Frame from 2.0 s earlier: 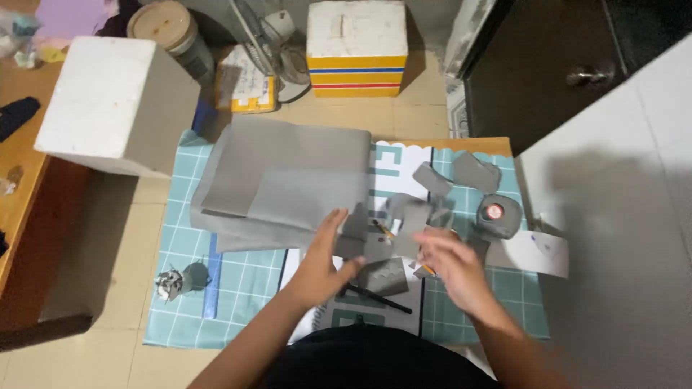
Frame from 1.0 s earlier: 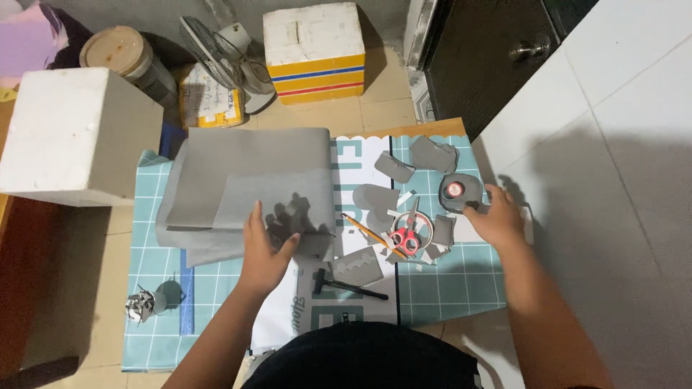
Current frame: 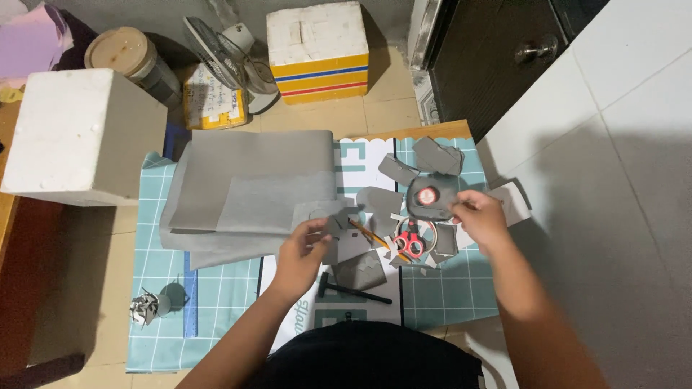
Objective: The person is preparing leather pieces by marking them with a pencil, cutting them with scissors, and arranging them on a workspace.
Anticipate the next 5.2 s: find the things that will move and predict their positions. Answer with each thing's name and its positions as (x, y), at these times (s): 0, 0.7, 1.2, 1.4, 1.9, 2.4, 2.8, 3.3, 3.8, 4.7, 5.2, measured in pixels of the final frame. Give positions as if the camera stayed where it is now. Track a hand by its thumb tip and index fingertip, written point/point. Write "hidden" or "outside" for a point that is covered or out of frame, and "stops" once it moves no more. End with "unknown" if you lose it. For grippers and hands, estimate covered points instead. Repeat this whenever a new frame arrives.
gray rounded leather tray: (432, 198) (358, 246) (351, 249) (340, 250) (331, 251) (336, 251) (345, 252) (348, 250) (345, 249) (350, 257) (355, 267)
small bottle with red cap: (428, 196) (353, 245) (346, 251) (333, 251) (323, 251) (329, 250) (341, 249) (349, 244) (345, 241) (365, 243) (348, 254)
short gray leather strip: hidden (362, 259) (357, 272) (369, 266) (390, 250) (383, 243) (363, 242) (385, 234) (392, 235) hidden hidden
left hand: (328, 237)/(327, 222) (343, 256)/(347, 239) (342, 265)/(339, 239) (328, 267)/(325, 234) (316, 267)/(312, 239) (321, 267)/(317, 240) (332, 270)/(328, 241) (332, 268)/(330, 240) (329, 265)/(329, 238) (333, 272)/(340, 245) (341, 276)/(347, 248)
right hand: (455, 210)/(458, 198) (374, 257)/(368, 246) (371, 277)/(370, 275) (379, 273)/(377, 272) (391, 259)/(391, 250) (386, 265)/(389, 249) (377, 261)/(373, 254) (381, 253)/(387, 247) (389, 258)/(385, 241) (368, 259)/(373, 236) (353, 259)/(349, 242)

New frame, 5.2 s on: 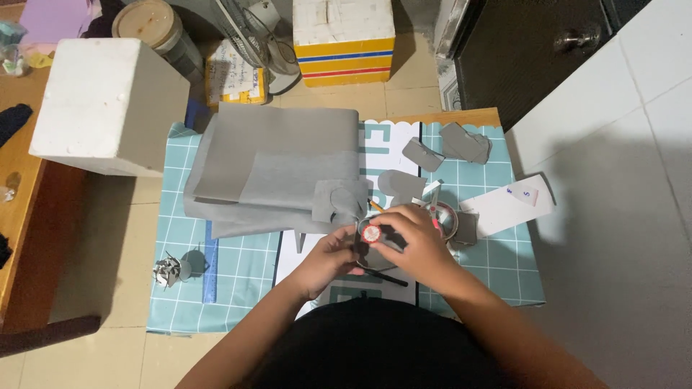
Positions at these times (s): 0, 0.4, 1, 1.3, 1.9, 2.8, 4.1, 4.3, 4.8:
gray rounded leather tray: (375, 249) (368, 235) (328, 236) (272, 261) (259, 267) stops
small bottle with red cap: (371, 233) (382, 235) (328, 232) (273, 261) (268, 264) stops
gray leather offcut with curved cutout: (329, 197) (329, 197) (329, 197) (329, 197) (329, 197) (325, 212) (281, 189) stops
round gray leather piece: (344, 200) (344, 200) (344, 200) (344, 200) (344, 200) (340, 228) (410, 163) (342, 218) (342, 220)
arch-shaped gray leather piece: (401, 185) (401, 185) (401, 185) (401, 185) (401, 185) (401, 185) (410, 175) (377, 212) (333, 238)
left hand: (360, 256)/(367, 230) (354, 251)/(360, 226) (312, 250)/(319, 235) (259, 279)/(267, 264) (243, 269)/(238, 255) (326, 232)/(331, 225) (297, 212)/(282, 193) (349, 222)/(351, 209) (308, 227)/(315, 225)
right hand: (374, 240)/(372, 222) (387, 244)/(386, 225) (402, 226)/(405, 204) (404, 240)/(402, 229) (353, 236)/(357, 208) (347, 259)/(336, 255) (414, 179)/(419, 172) (375, 224)/(378, 220) (384, 274)/(376, 242)

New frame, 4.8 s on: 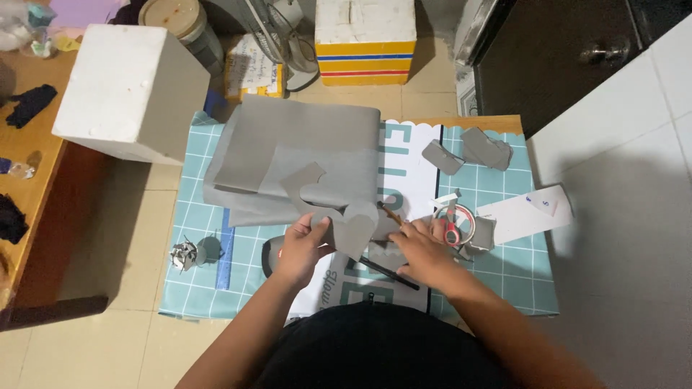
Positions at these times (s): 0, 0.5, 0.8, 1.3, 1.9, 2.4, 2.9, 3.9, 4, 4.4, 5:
round gray leather piece: (360, 216) (370, 210) (381, 216) hidden hidden hidden hidden (377, 212) hidden hidden hidden
arch-shaped gray leather piece: (351, 232) (361, 231) (377, 243) (346, 212) (353, 217) (354, 217) (355, 218) (371, 240) (383, 242) (388, 249) (273, 262)
gray leather piece with scalloped trim: (386, 255) (396, 227) (372, 226) (332, 226) (343, 232) (342, 233) (343, 234) (368, 230) (382, 232) (387, 237) (271, 241)
white rectangular card: (524, 214) (524, 214) (524, 214) (527, 214) (503, 231) (505, 241) (527, 236) (503, 224) stops
left hand: (328, 220)/(334, 218) (331, 206)/(335, 209) (363, 231)/(363, 232) (325, 224)/(326, 218) (335, 228)/(330, 218) (335, 229)/(332, 222) (331, 228)/(326, 230) (354, 233)/(353, 220) (369, 233)/(369, 220) (375, 242)/(379, 228) (248, 248)/(250, 238)
right hand: (399, 273)/(392, 240) (402, 233)/(403, 221) (386, 222)/(395, 211) (512, 229)/(506, 202) (484, 223)/(503, 208) (507, 252)/(533, 244) (548, 248)/(549, 248) (446, 241)/(449, 232) (418, 248)/(419, 232) (407, 242)/(412, 239) (301, 268)/(313, 248)

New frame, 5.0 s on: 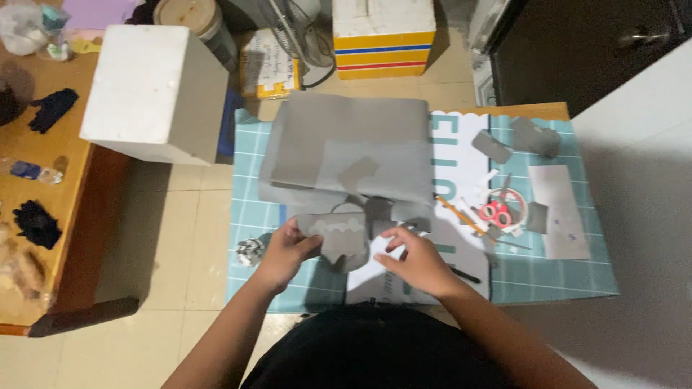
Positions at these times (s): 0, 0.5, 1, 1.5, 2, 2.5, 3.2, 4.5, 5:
gray rounded leather tray: (355, 245) (327, 247) (335, 241) (345, 252) stops
gray leather offcut with curved cutout: (355, 176) (355, 176) (355, 176) (355, 176) (355, 171) (415, 160) (512, 178) (566, 184) (566, 184)
round gray leather piece: hidden (171, 227) (189, 225) (206, 222) (221, 220) stops
arch-shaped gray leather piece: (345, 253) (204, 217) (247, 207) stops
gray leather piece with scalloped trim: (336, 232) (201, 230) (249, 216) stops
orange pencil: (465, 218) (465, 218) (465, 218) (465, 218) (465, 218) (465, 218) (465, 218) (462, 214) (494, 189)
left hand: (320, 240)/(319, 230) (181, 241)/(173, 227) (223, 221)/(214, 218) (234, 205)/(225, 184) (294, 178)/(280, 164) (295, 180)/(279, 163) (370, 226)/(375, 216) (328, 228)/(333, 220) (350, 223)/(354, 215)
right hand: (378, 258)/(384, 238) (323, 275)/(327, 256) (313, 270)/(317, 251) (380, 249)/(393, 234) (351, 223)/(340, 201) (438, 186)/(435, 166) (538, 203)/(540, 181) (470, 219)/(469, 219) (499, 208)/(497, 202)

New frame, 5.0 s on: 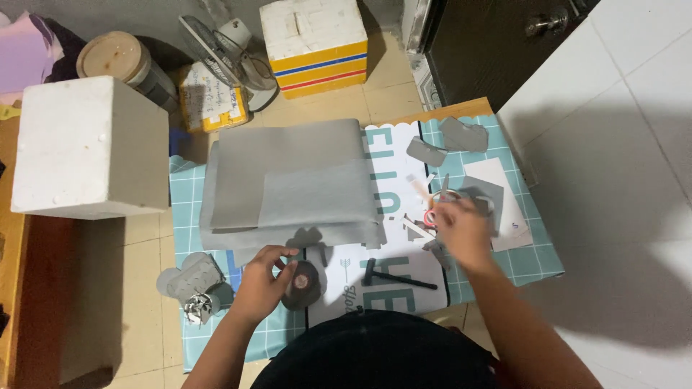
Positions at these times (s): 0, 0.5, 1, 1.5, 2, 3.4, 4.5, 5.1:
orange pencil: (427, 199) (490, 199) (495, 181) (493, 179) (499, 186) stops
red-handled scissors: (434, 215) (434, 215) (434, 215) (434, 215) (438, 212) (465, 180) (464, 193) (464, 193)
thin roll of tape: (449, 206) (449, 206) (449, 206) (449, 206) (449, 206) (449, 206) (449, 206) (395, 173)
left hand: (293, 264)/(297, 254) (302, 257)/(307, 249) (313, 252)/(315, 245) (311, 252)/(315, 245) (320, 251)/(322, 242) (305, 253)/(308, 245) (317, 256)/(317, 249) (332, 262)/(334, 254)
right hand: (438, 214)/(436, 208) (495, 214)/(501, 204) (498, 198)/(503, 180) (493, 201)/(491, 202) (445, 217)/(461, 207) (459, 190)/(467, 184) (447, 189)/(452, 182) (393, 183)/(395, 175)

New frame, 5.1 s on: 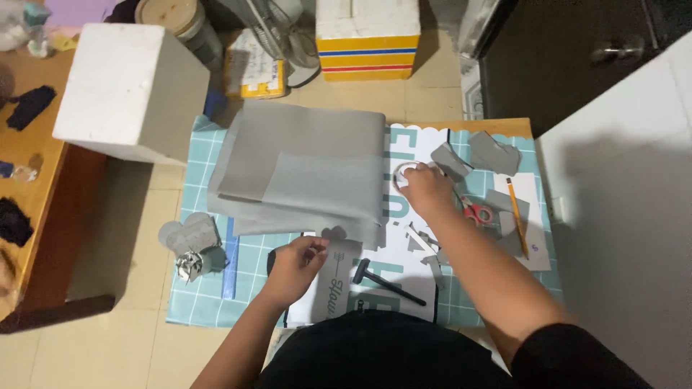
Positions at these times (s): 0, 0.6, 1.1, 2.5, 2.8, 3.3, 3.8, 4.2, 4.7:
bunch of small gray and white scraps: (424, 244) (424, 244) (430, 234) (449, 254) (449, 253) (445, 253) (446, 249) (442, 248) (453, 250)
left hand: (323, 254)/(327, 247) (351, 261)/(356, 253) (419, 262)/(424, 230) (427, 292)/(444, 236) (427, 286)/(441, 236) (420, 266)/(426, 230) (429, 256)/(435, 231) (414, 248)/(421, 234) (438, 291)/(439, 238)
right hand: (406, 189)/(410, 181) (421, 205)/(424, 203) (438, 240)/(435, 218) (455, 274)/(448, 272) (465, 272)/(465, 264) (462, 276)/(462, 274) (465, 268)/(464, 263) (510, 247)/(511, 244) (483, 257)/(491, 265)

